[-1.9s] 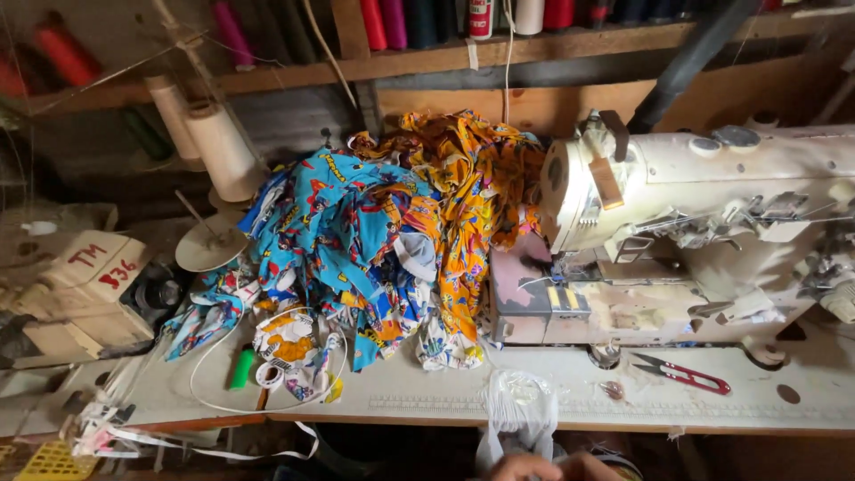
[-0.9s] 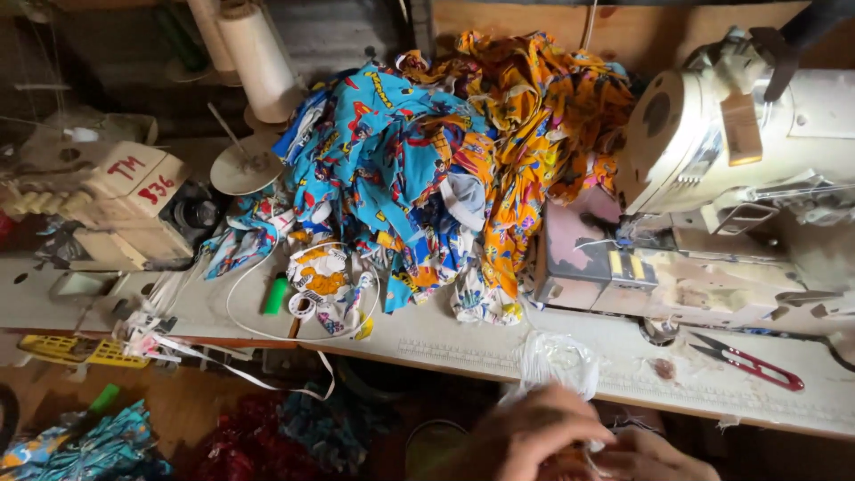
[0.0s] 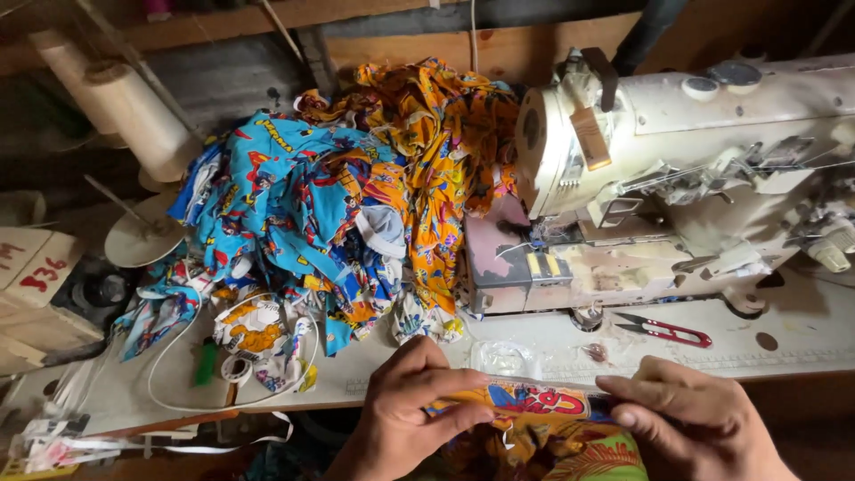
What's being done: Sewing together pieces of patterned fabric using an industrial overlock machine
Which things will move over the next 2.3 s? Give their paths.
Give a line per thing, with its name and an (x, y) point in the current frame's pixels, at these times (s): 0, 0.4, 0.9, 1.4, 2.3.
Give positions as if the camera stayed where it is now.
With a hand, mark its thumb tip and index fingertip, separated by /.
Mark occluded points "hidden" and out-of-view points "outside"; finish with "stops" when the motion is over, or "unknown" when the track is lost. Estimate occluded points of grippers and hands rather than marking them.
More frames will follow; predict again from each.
orange cartoon-print fabric piece with pale reverse side: (528, 412) (505, 414) (507, 307) (510, 304) (500, 293)
left hand: (487, 403)/(483, 371) (455, 360)/(460, 375) (516, 240)/(502, 248) (512, 222)/(517, 214) (490, 203)/(502, 172)
right hand: (620, 421)/(599, 382) (567, 427)/(561, 433) (548, 323)/(536, 338) (564, 344)/(552, 358) (551, 311)/(531, 327)

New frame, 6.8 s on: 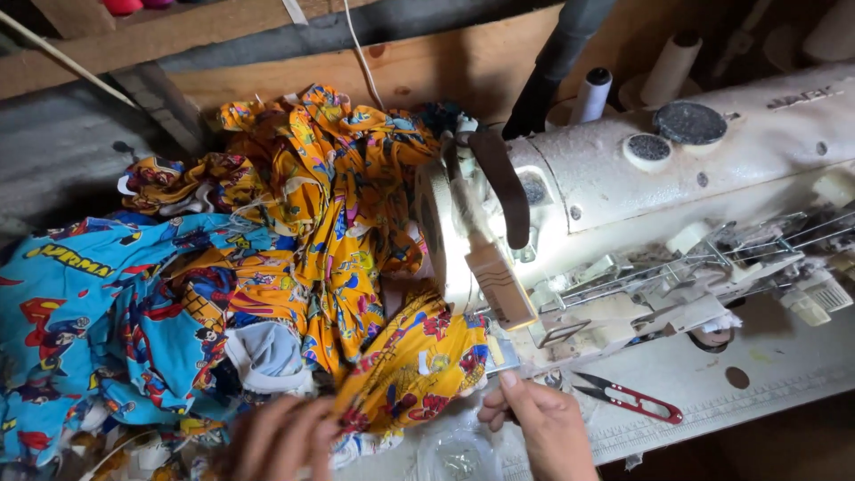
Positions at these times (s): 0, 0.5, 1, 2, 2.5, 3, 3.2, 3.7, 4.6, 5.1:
orange cartoon-print fabric piece with pale reverse side: (412, 367) (361, 408) (389, 378) (295, 464) (298, 471) outside outside outside outside outside
red-handled thread snips: (631, 398) (631, 398) (631, 398) (444, 363) (471, 423) (491, 459) (482, 475) outside (527, 467) (531, 440)
left hand: (316, 415)/(319, 404) (447, 312)/(445, 317) (411, 264)/(401, 268) (405, 383)/(396, 397) (419, 416)/(411, 426) (422, 441)/(426, 442) (422, 459)/(432, 456) (431, 458)/(436, 459) (442, 434)/(454, 441) (454, 459)/(460, 448)

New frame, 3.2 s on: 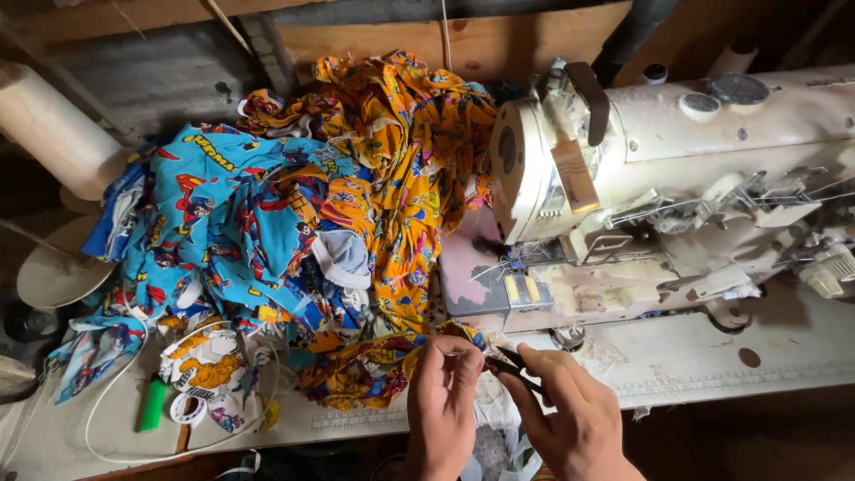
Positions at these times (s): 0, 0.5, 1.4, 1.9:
red-handled thread snips: (521, 373) (520, 394) (556, 383) (559, 370)
left hand: (471, 353)/(477, 358) (479, 355)/(480, 362) (488, 341)/(496, 352) (496, 361)/(502, 354)
right hand: (503, 377)/(519, 352) (511, 390)/(513, 369) (527, 381)/(522, 374) (550, 372)/(559, 357)

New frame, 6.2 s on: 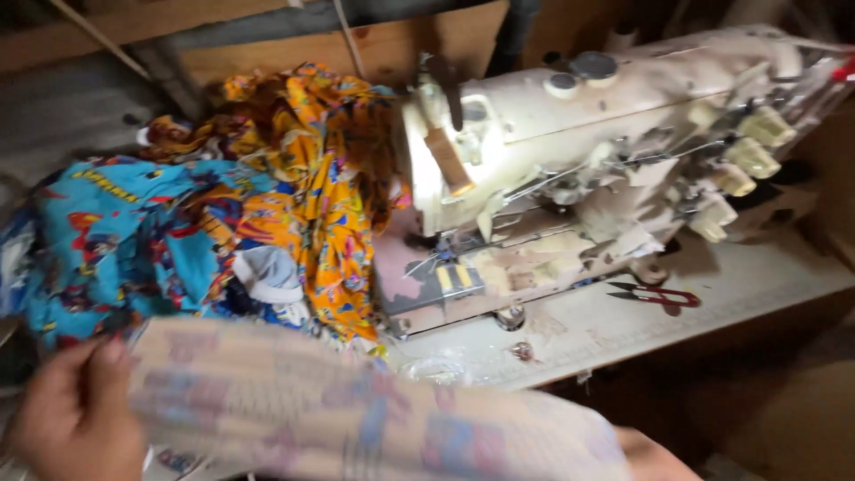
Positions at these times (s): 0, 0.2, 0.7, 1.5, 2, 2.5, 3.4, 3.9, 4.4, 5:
orange cartoon-print fabric piece with pale reverse side: (367, 408) (314, 369) (340, 395) (347, 394) (377, 403) (370, 412) (364, 416) (287, 370) (414, 303) (422, 291)
left hand: (119, 351)/(119, 348) (161, 336)/(144, 324) (418, 365)/(421, 344) (464, 380)/(428, 380) (381, 405)/(380, 415) (408, 455)/(408, 432) (391, 445)/(390, 432) (251, 260)/(262, 266) (427, 238)/(419, 247) (416, 233)/(411, 227)
right hand: outside/(499, 448) (495, 424)/(450, 396) (476, 403)/(458, 393) (458, 377)/(462, 380) (450, 397)/(448, 413) (449, 470)/(436, 439) (448, 439)/(441, 416) (328, 329)/(336, 357) (455, 299)/(447, 322) (464, 296)/(457, 324)

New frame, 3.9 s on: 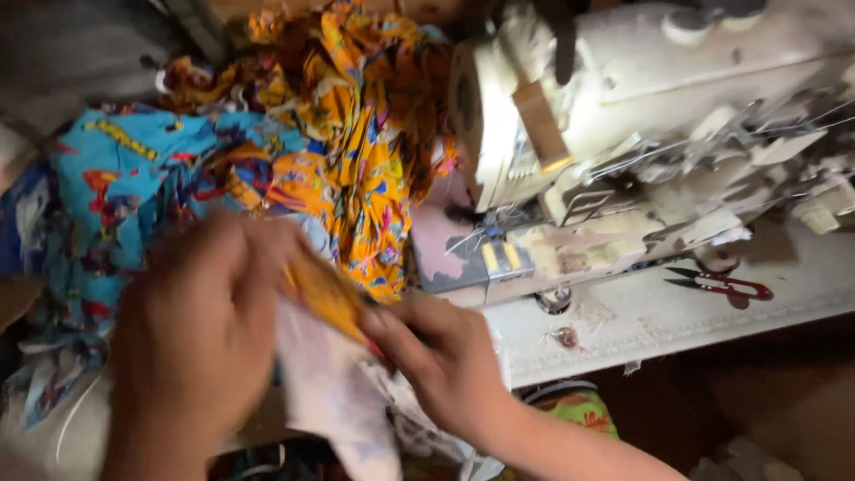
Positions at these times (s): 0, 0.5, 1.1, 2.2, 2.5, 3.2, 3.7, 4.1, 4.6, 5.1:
orange cartoon-print fabric piece with pale reverse side: (334, 367) (458, 285) (466, 271) (454, 254) (428, 263) (414, 277) (394, 341) (444, 329) (451, 303) (488, 257)
left hand: (293, 242)/(304, 248) (476, 214)/(465, 222) (460, 206)/(455, 199) (451, 199)/(451, 178) (471, 210)/(464, 206) (467, 201)/(433, 205) (487, 232)/(478, 238) (494, 267)/(500, 260) (483, 256)/(476, 239) (503, 268)/(493, 267)
right hand: (377, 322)/(384, 351) (504, 283)/(493, 307) (513, 280)/(504, 310) (500, 278)/(505, 249) (504, 277)/(501, 246) (511, 252)/(500, 251) (483, 269)/(495, 283) (501, 322)/(510, 345) (497, 332)/(490, 335) (495, 310)/(490, 301)

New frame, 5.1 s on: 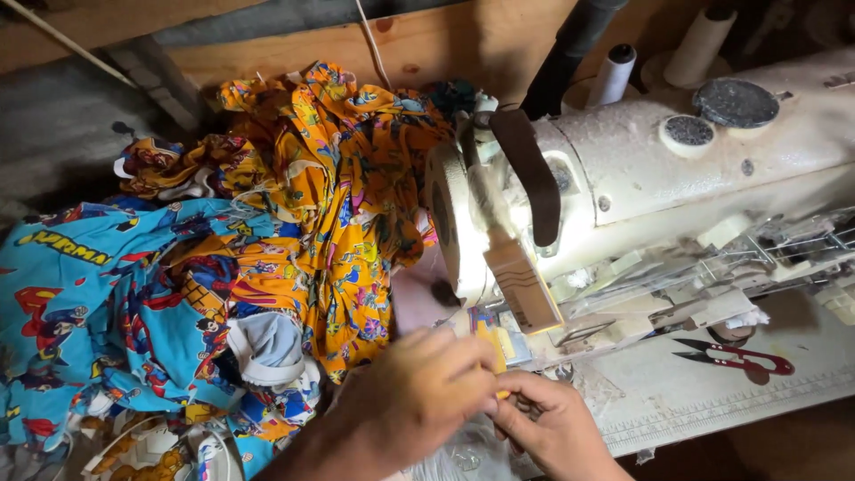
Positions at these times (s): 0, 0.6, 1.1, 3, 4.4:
orange cartoon-print fabric piece with pale reverse side: (474, 354) (479, 351) (477, 350) (375, 366) outside
red-handled thread snips: (736, 358) (736, 358) (736, 358) (736, 358) (467, 375)
left hand: (489, 382)/(477, 382) (478, 371)/(473, 372) (493, 387)/(479, 403) (470, 285)/(454, 297) (397, 401)/(396, 420)
right hand: (486, 407)/(480, 395) (491, 405)/(491, 393) (503, 388)/(492, 371) outside (472, 386)/(471, 356)

